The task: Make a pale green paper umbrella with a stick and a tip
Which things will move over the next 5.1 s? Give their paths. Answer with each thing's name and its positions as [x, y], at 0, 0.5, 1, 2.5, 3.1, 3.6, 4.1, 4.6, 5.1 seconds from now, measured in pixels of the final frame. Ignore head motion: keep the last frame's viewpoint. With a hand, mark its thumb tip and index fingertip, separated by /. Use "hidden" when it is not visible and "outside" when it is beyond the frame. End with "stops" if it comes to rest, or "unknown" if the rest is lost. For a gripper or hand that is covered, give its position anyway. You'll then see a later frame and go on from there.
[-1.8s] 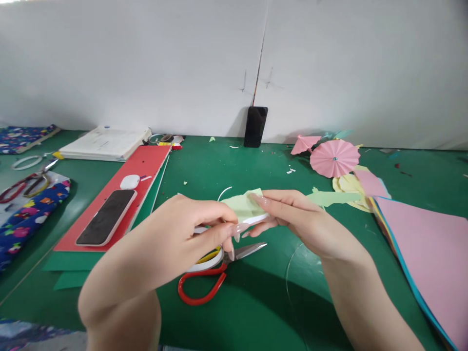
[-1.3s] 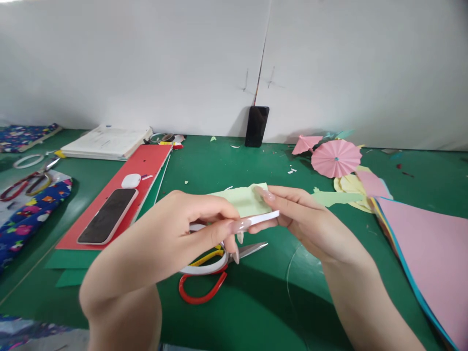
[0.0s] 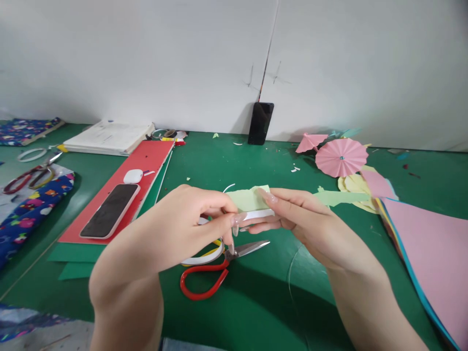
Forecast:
pale green paper strip: [242, 202] [242, 203] [244, 201] [256, 195] [259, 198] [261, 199] [264, 202] [268, 207] [277, 208]
thin roll of white tape: [203, 245] [202, 243] [203, 242] [198, 226] [198, 229] [198, 232] [201, 242] [201, 260] [207, 255]
left hand: [234, 218]/[230, 243] [232, 220]/[228, 243] [235, 219]/[228, 240] [232, 212]/[230, 179] [234, 215]/[228, 206] [232, 212]/[203, 224] [228, 218]/[227, 242] [239, 217]/[223, 240] [243, 222]/[228, 238]
right hand: [261, 195]/[240, 207] [257, 195]/[236, 205] [252, 209]/[229, 205] [272, 200]/[254, 204] [277, 205]/[260, 207] [281, 207]/[265, 212] [284, 208]/[264, 216] [283, 213]/[268, 231] [301, 223]/[281, 224]

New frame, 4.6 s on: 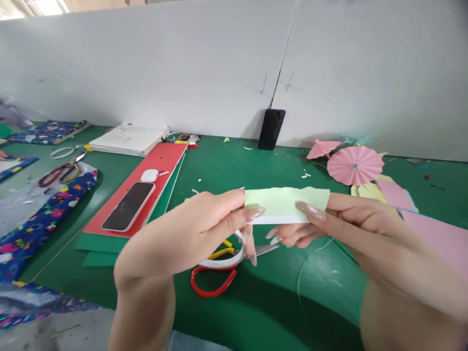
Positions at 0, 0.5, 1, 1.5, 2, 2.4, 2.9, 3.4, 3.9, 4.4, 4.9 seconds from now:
pale green paper strip: [286, 205] [294, 206] [307, 207] [343, 223] [339, 210] [357, 215] [446, 311] hidden outside hidden hidden
thin roll of white tape: [223, 250] [227, 245] [236, 252] [249, 258] [251, 255] [246, 236] [246, 257] [192, 247] [161, 241] [172, 253] [166, 258]
left hand: [258, 213]/[242, 234] [262, 218]/[246, 233] [271, 212]/[257, 233] [281, 219]/[268, 242] [277, 214]/[297, 173] [273, 209]/[280, 185] [269, 268]/[263, 244] unknown
right hand: [301, 211]/[287, 226] [318, 220]/[299, 221] [357, 281]/[319, 266] [284, 224]/[281, 264] [273, 230]/[279, 257] [286, 210]/[294, 251] [312, 253]/[298, 311] outside outside unknown

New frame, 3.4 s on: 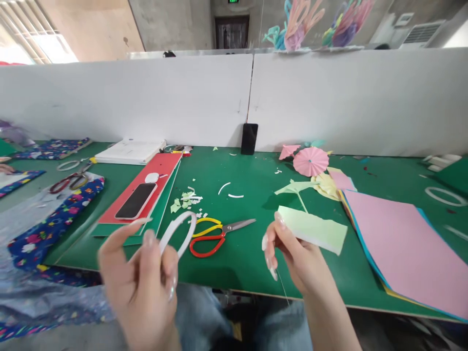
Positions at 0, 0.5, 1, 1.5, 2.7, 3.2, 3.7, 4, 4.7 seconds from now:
pale green paper strip: [312, 229] [315, 316] outside outside outside outside [281, 284] [282, 269] [231, 254]
thin roll of white tape: [191, 218] [166, 223] [175, 233] [170, 237] stops
scissors with red and yellow handles: [220, 231] [220, 231] [220, 231] [220, 231] [220, 231] [220, 231] [222, 232] [225, 233] [210, 253]
right hand: [277, 220]/[270, 247] [270, 307]/[271, 341] outside outside outside outside [282, 295]/[272, 293] [282, 276]/[276, 282] [239, 258]/[235, 260]

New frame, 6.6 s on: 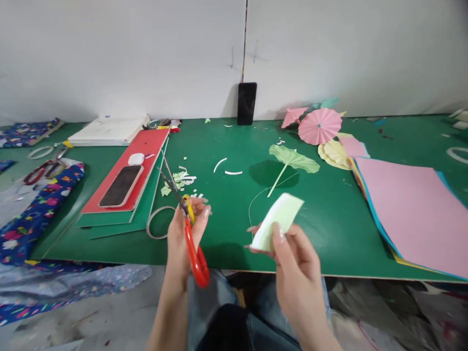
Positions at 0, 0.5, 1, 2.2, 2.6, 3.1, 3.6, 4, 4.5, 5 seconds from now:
pale green paper strip: [278, 220] [282, 208] [282, 214] [287, 216] [286, 217] [287, 217] [292, 219] [293, 219] [295, 220] [299, 222]
scissors with red and yellow handles: [185, 209] [214, 263] [220, 264] [222, 270] [221, 272] [223, 274] [223, 276] stops
left hand: [208, 210]/[205, 205] [215, 271]/[210, 277] [214, 274]/[207, 283] [214, 283]/[210, 291] [214, 283]/[209, 292] [214, 284]/[210, 293] [214, 285]/[209, 298] [215, 286]/[210, 299] [218, 286]/[212, 298] [222, 285]/[213, 300]
right hand: [273, 233]/[262, 236] [266, 221]/[263, 225] [264, 227]/[262, 235] [268, 230]/[267, 243] [268, 233]/[266, 242] [272, 235]/[268, 250] [275, 238]/[271, 255] [277, 238]/[278, 263] [277, 240]/[280, 266] [279, 240]/[278, 255]

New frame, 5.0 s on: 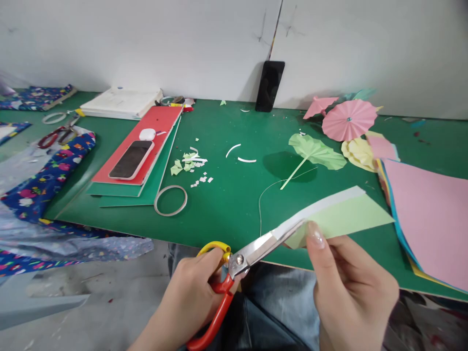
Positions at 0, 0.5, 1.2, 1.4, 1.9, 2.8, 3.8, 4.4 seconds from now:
pale green paper strip: [333, 215] [336, 221] [333, 217] [336, 217] [339, 218] [350, 223] [361, 233] [359, 235]
scissors with red and yellow handles: [235, 263] [235, 261] [235, 259] [236, 260] [239, 252] [246, 255] [247, 260] [246, 264]
left hand: [229, 269]/[219, 282] [234, 264]/[218, 276] [233, 265]/[218, 277] [234, 272]/[222, 274] [236, 267]/[231, 258] [245, 284]/[247, 255] [261, 301]/[248, 261] [246, 287]/[230, 283]
right hand: [305, 232]/[300, 247] [305, 236]/[299, 248] [320, 224]/[316, 249] [319, 224]/[325, 261] [321, 224]/[321, 245] [331, 229]/[325, 244] [340, 239]/[330, 234] [343, 236]/[328, 246]

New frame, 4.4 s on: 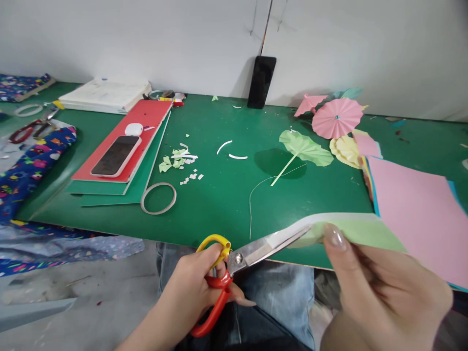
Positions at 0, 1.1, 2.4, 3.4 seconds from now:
pale green paper strip: [341, 229] [327, 219] [320, 224] [307, 226]
left hand: [234, 285]/[218, 281] [236, 278]/[237, 260] [239, 289]/[243, 252] [222, 296]/[232, 264]
right hand: [326, 231]/[311, 241] [312, 224]/[323, 267] [306, 233]/[296, 244] [315, 228]/[299, 220]

